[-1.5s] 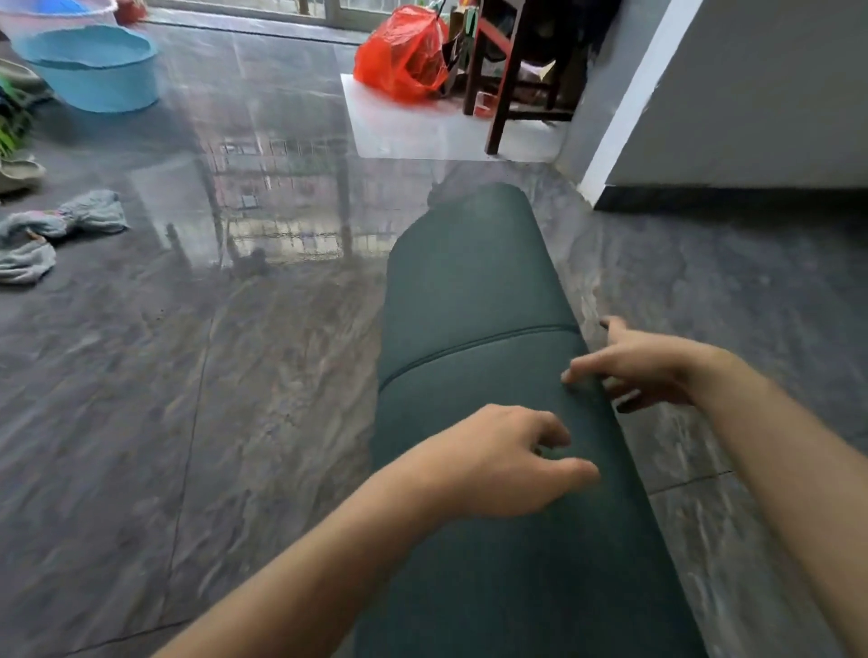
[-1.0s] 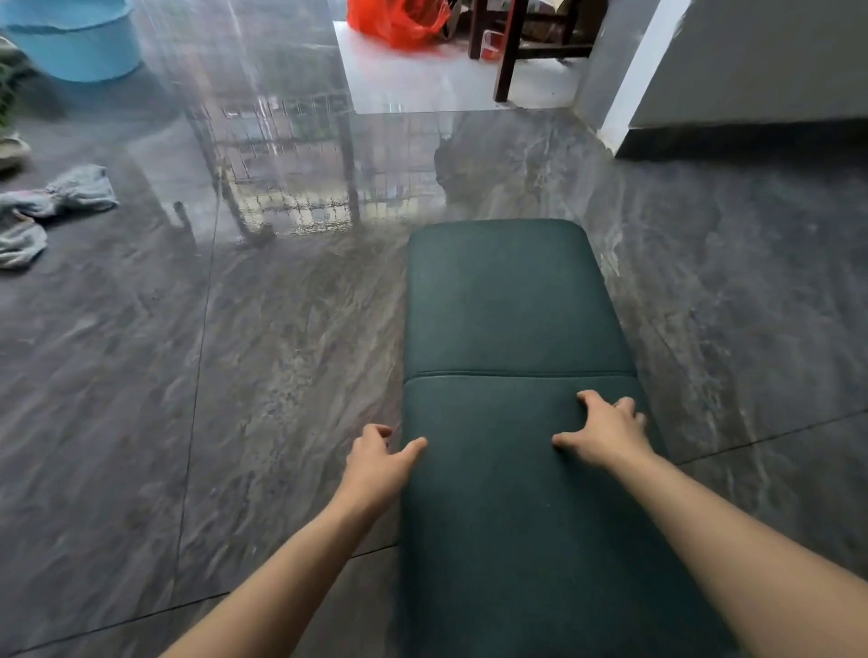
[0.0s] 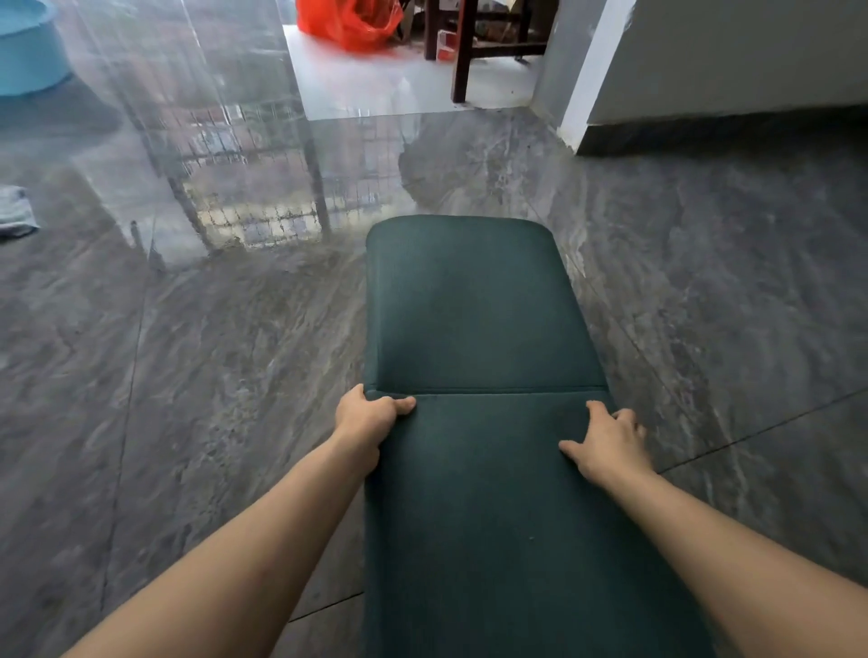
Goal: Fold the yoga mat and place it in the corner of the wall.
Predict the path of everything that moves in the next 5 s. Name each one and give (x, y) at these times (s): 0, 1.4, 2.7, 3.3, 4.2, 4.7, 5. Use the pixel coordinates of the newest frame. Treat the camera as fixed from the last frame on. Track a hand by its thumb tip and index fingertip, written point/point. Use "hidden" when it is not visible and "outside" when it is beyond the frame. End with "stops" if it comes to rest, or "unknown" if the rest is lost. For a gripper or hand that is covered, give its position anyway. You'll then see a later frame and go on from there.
dark green folded yoga mat: (491, 414) outside outside outside outside outside outside

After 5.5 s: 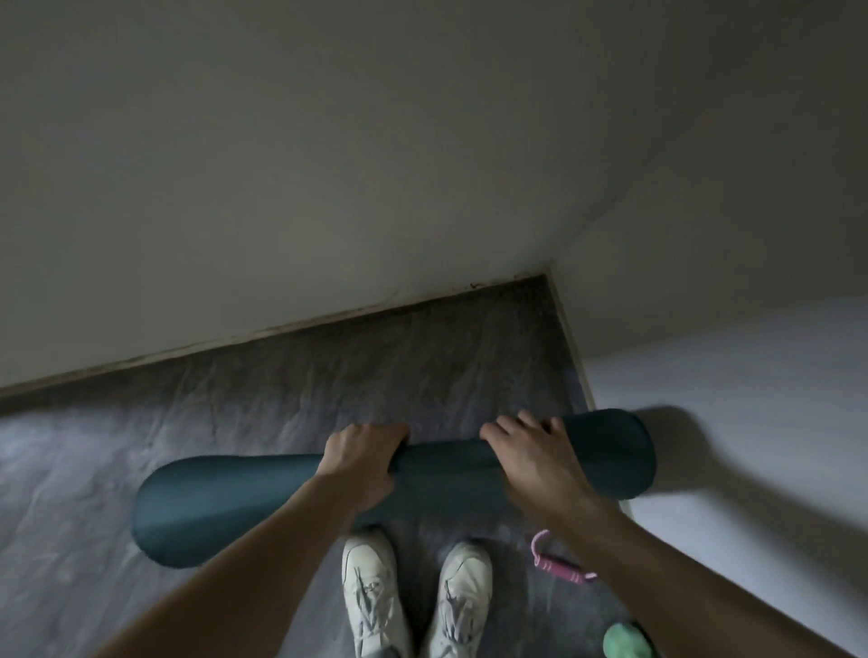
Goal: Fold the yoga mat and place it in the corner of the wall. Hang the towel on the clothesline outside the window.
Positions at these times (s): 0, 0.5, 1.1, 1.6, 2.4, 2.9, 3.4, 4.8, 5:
dark green folded yoga mat: (414, 482) (408, 445) (409, 399) (409, 399) (409, 399) (409, 399) hidden hidden hidden
left hand: (386, 463)/(400, 446) (382, 399)/(392, 353) (341, 407)/(346, 378) (11, 570)/(87, 462) unknown
right hand: (514, 470)/(487, 442) (500, 376)/(484, 338) (521, 405)/(511, 381) (789, 272)/(720, 104) unknown

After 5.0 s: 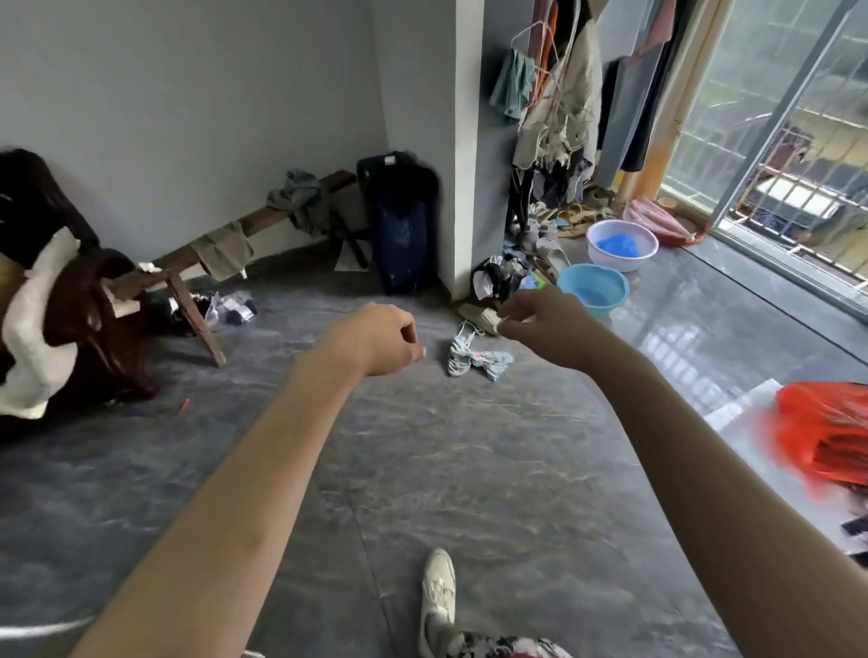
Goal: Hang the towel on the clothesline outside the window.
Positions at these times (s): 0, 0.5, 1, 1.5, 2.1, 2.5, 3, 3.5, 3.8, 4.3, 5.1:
light blue cartoon-print towel: (477, 360) (477, 360) (477, 360) (477, 360) (477, 360) (477, 360) (477, 360) (473, 359) (475, 359) (480, 338) (523, 189)
left hand: (426, 349)/(415, 349) (350, 248)/(347, 252) (322, 205)/(322, 208) (382, 206)/(382, 211) (441, 199)/(442, 204) (443, 249)/(444, 254) (447, 321)/(449, 324) (450, 334)/(450, 339) (452, 332)/(452, 338) (464, 315)/(463, 317) (541, 129)/(546, 134)
right hand: (501, 326)/(497, 320) (406, 215)/(408, 209) (366, 179)/(371, 182) (424, 192)/(428, 192) (484, 203)/(491, 204) (474, 261)/(482, 262) (459, 328)/(469, 330) (465, 342)/(473, 343) (466, 337)/(473, 338) (468, 321)/(476, 324) (518, 185)/(530, 185)

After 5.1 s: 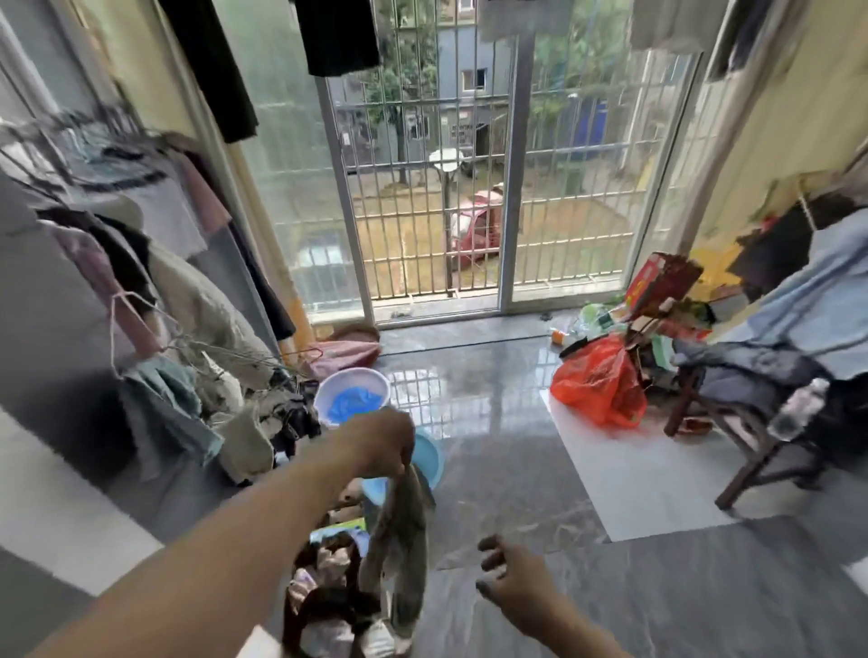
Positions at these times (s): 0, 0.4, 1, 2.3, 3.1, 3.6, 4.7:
light blue cartoon-print towel: (403, 543) (453, 478) (436, 371) (466, 198) (437, 142) (429, 137) (424, 94)
left hand: (399, 469)/(405, 462) (432, 378)/(438, 374) (443, 270)/(465, 257) (438, 157)/(436, 159) (413, 105)/(409, 106) (404, 101)/(404, 101) (396, 73)/(398, 71)
right hand: (475, 586)/(476, 556) (467, 398)/(460, 380) (456, 305)/(446, 297) (493, 185)/(497, 184) (468, 125)/(466, 130) (467, 109)/(463, 113) (451, 70)/(448, 72)

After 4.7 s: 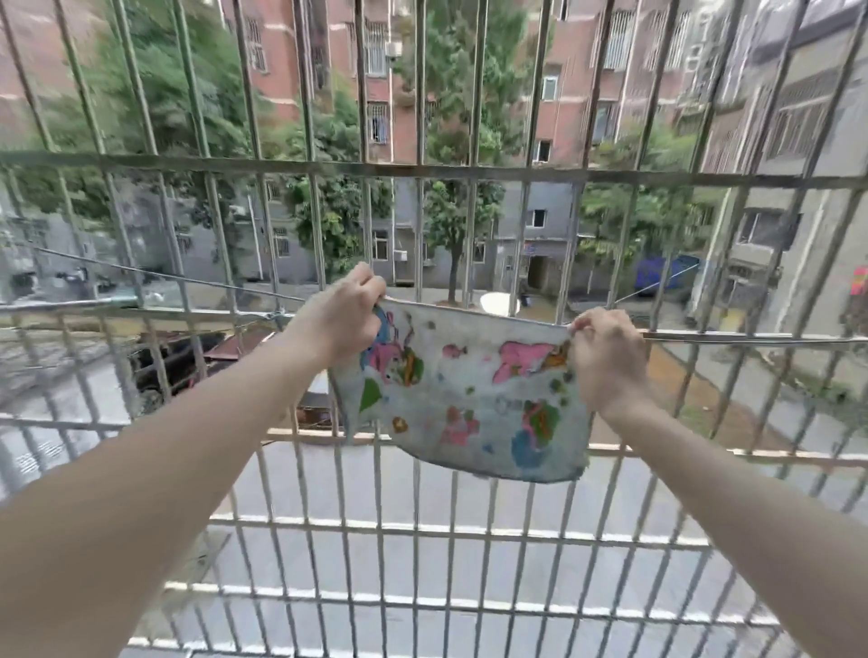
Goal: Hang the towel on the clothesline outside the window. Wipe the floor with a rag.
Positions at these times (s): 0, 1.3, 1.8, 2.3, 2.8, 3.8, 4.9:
light blue cartoon-print towel: (464, 391) (468, 367) (475, 367) (470, 377) (470, 377) hidden hidden
left hand: (363, 313)/(374, 304) (425, 312)/(401, 341) (400, 301)/(387, 312) (370, 418)/(376, 393) outside unknown
right hand: (590, 327)/(576, 331) (523, 329)/(532, 348) (533, 323)/(536, 342) (492, 373)/(489, 362) (344, 605)/(333, 579) unknown

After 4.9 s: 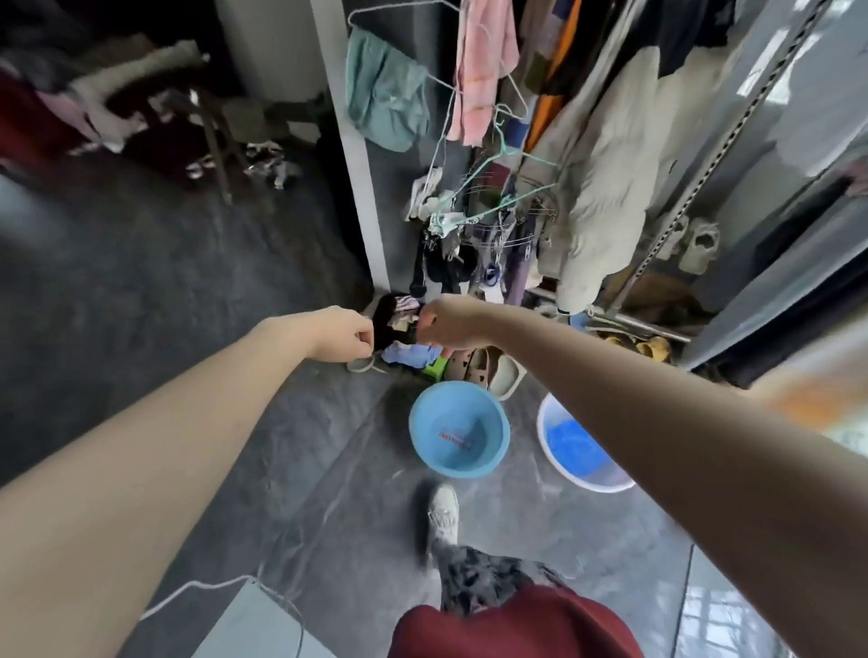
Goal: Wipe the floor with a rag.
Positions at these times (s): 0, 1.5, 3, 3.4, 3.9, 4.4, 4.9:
left hand: (368, 345)/(372, 350) (187, 127)/(187, 135) (121, 14)/(123, 23) (150, 20)/(155, 25) (195, 40)/(201, 44) (206, 66)/(213, 72) (205, 78)/(212, 83)
right hand: (427, 333)/(424, 342) (231, 128)/(240, 141) (170, 35)/(176, 43) (199, 53)/(205, 60) (228, 81)/(238, 81) (231, 114)/(244, 110) (244, 104)/(244, 106)

